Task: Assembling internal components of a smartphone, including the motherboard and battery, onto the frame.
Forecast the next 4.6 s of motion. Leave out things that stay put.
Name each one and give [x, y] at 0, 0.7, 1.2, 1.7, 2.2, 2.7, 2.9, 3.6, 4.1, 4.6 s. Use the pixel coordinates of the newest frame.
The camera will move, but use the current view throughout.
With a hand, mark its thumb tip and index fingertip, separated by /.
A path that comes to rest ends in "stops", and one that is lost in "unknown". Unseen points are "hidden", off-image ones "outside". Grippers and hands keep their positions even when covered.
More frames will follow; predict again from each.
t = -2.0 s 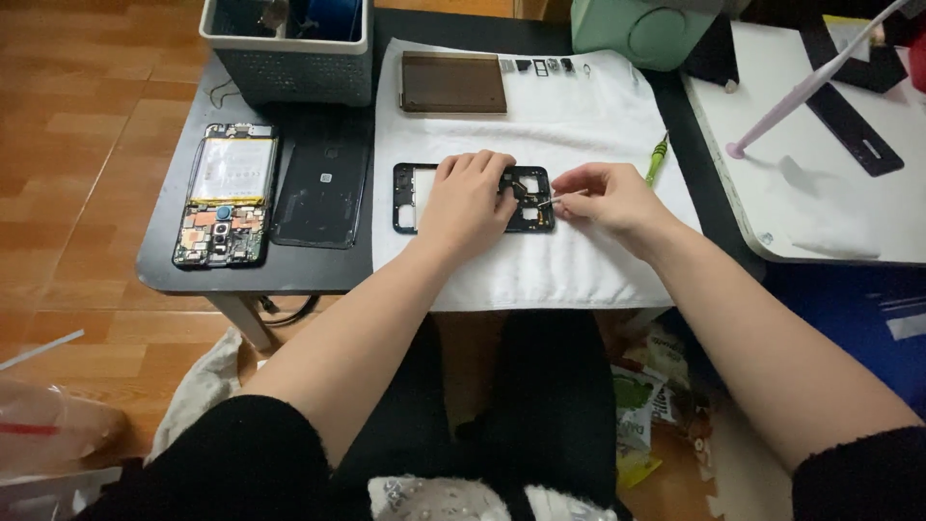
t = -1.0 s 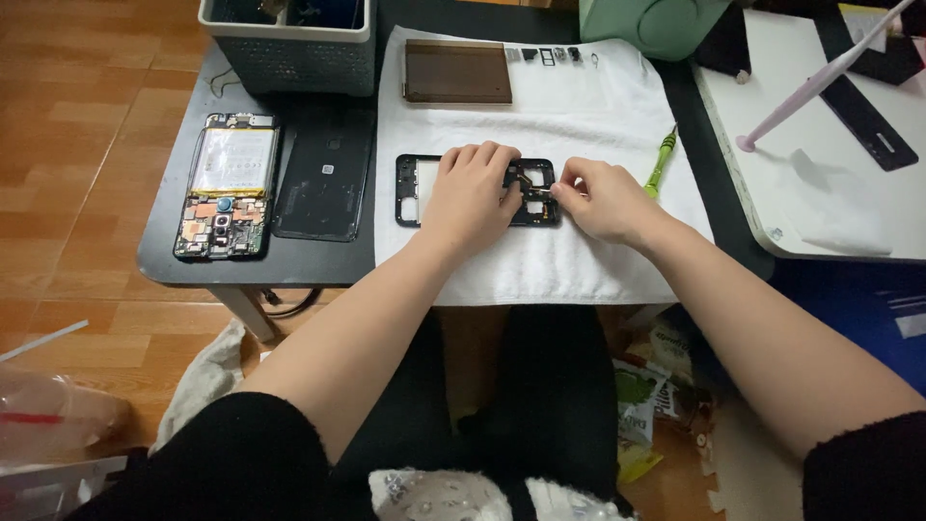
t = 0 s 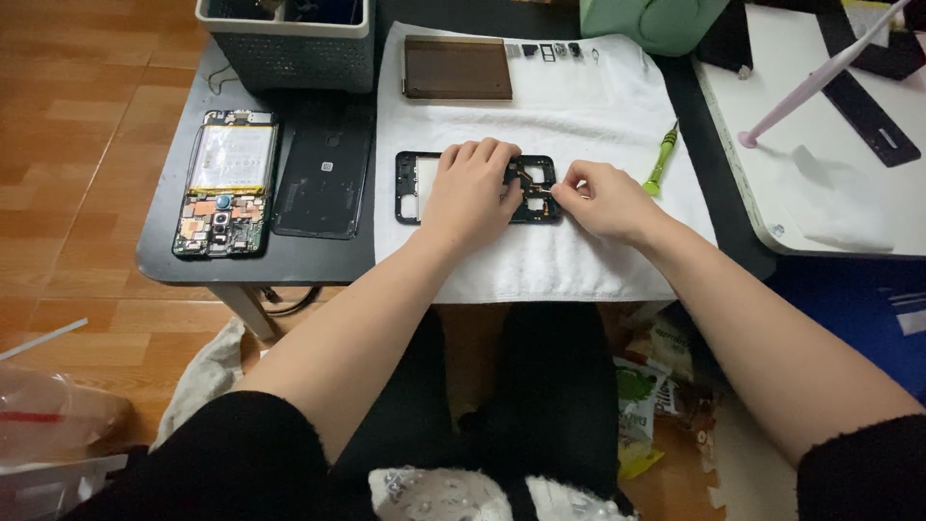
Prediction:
black phone midframe with silver plate: [477, 188] [477, 188] [477, 188] [479, 193] [411, 120] [333, 166] stops
thin metal pry tool: [548, 188] [555, 185] [601, 156] [595, 160] [591, 157] [560, 177] [559, 176] [636, 106] [627, 105] [590, 91]
left hand: [510, 186]/[516, 157] [510, 185]/[516, 156] [471, 123]/[474, 99] [460, 201]/[440, 161] [358, 117]/[355, 132] [288, 172]/[266, 173] [332, 155]/[316, 132] [420, 63]/[406, 45] [421, 61]/[404, 29] [270, 139]/[223, 68]
right hand: [557, 192]/[564, 201] [567, 187]/[568, 200] [607, 139]/[617, 181] [600, 147]/[602, 184] [597, 146]/[597, 179] [555, 180]/[567, 208] [552, 186]/[567, 207] [615, 133]/[640, 134] [618, 115]/[636, 124] [593, 103]/[593, 110]

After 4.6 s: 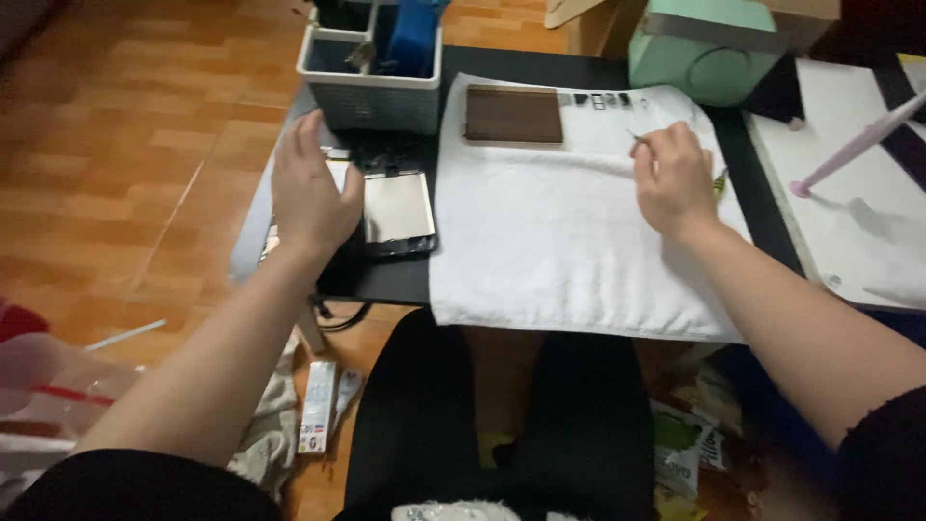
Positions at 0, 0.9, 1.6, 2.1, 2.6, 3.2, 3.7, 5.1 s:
phone body with battery and motherboard: [330, 181] [309, 215] [302, 212] [433, 154] [572, 217] [568, 218] [560, 238] [557, 231]
thin metal pry tool: [638, 139] [511, 194] [545, 188] [662, 169] [690, 182] [595, 189] [584, 207] [635, 209]
left hand: [348, 172]/[319, 113] [351, 216]/[259, 174] [349, 216]/[244, 178] [467, 186]/[430, 119] [572, 253]/[590, 187] [580, 202]/[592, 179] [573, 219]/[580, 202] [498, 231]/[517, 207]
right hand: [641, 150]/[641, 156] [516, 203]/[511, 198] [552, 196]/[543, 189] [658, 180]/[641, 190] [664, 200]/[677, 211] [594, 198]/[607, 210] [586, 215]/[594, 224] [629, 231]/[632, 230]

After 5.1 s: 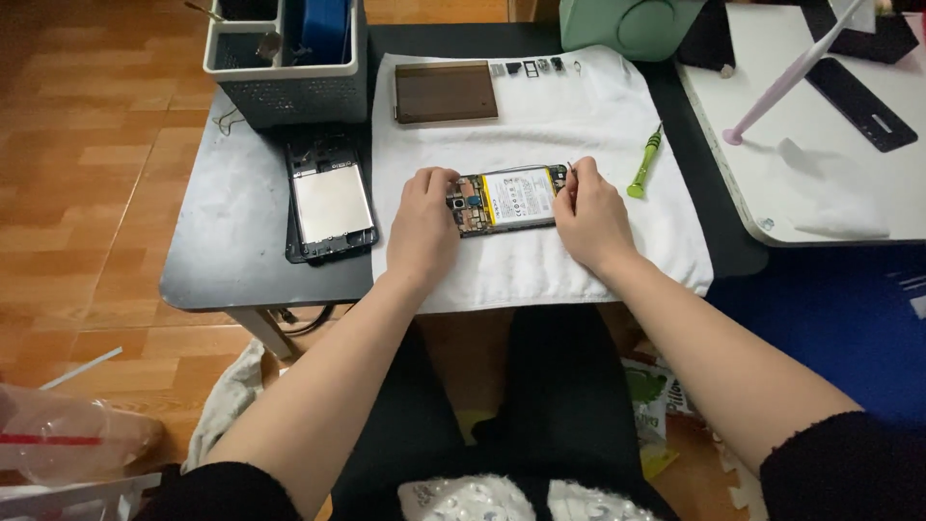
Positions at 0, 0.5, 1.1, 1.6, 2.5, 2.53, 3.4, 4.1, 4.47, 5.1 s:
thin metal pry tool: [572, 169] [613, 158] [604, 159] [602, 162] [622, 159] [624, 160] [610, 162] [607, 165] [605, 165] [547, 187]
left hand: [438, 209]/[454, 182] [432, 206]/[448, 171] [425, 215]/[438, 166] [430, 206]/[434, 157] [459, 246]/[449, 139] [460, 246]/[452, 138] [441, 204]/[443, 188] [443, 194]/[441, 189] [447, 194]/[439, 190] [465, 178]/[459, 179]
right hand: [569, 192]/[571, 191] [604, 183]/[606, 179] [597, 189]/[597, 185] [596, 190]/[597, 186] [610, 187]/[612, 184] [609, 187]/[611, 184] [602, 188]/[603, 190] [599, 192]/[599, 192] [597, 193]/[598, 194] [526, 198]/[544, 185]

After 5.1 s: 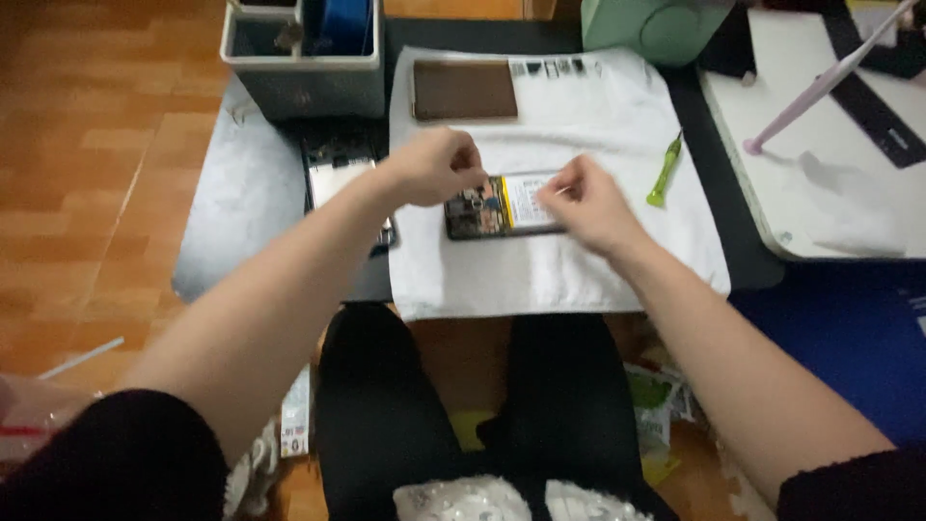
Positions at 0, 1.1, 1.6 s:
thin metal pry tool: [564, 188] [652, 105] [630, 65]
small black phone component: hidden [604, 126] [596, 98]
left hand: [482, 176]/[476, 177] [493, 163]/[490, 164] [482, 171]/[488, 178]
right hand: [543, 199]/[561, 187] [602, 145]/[629, 128] [602, 110]/[619, 89]

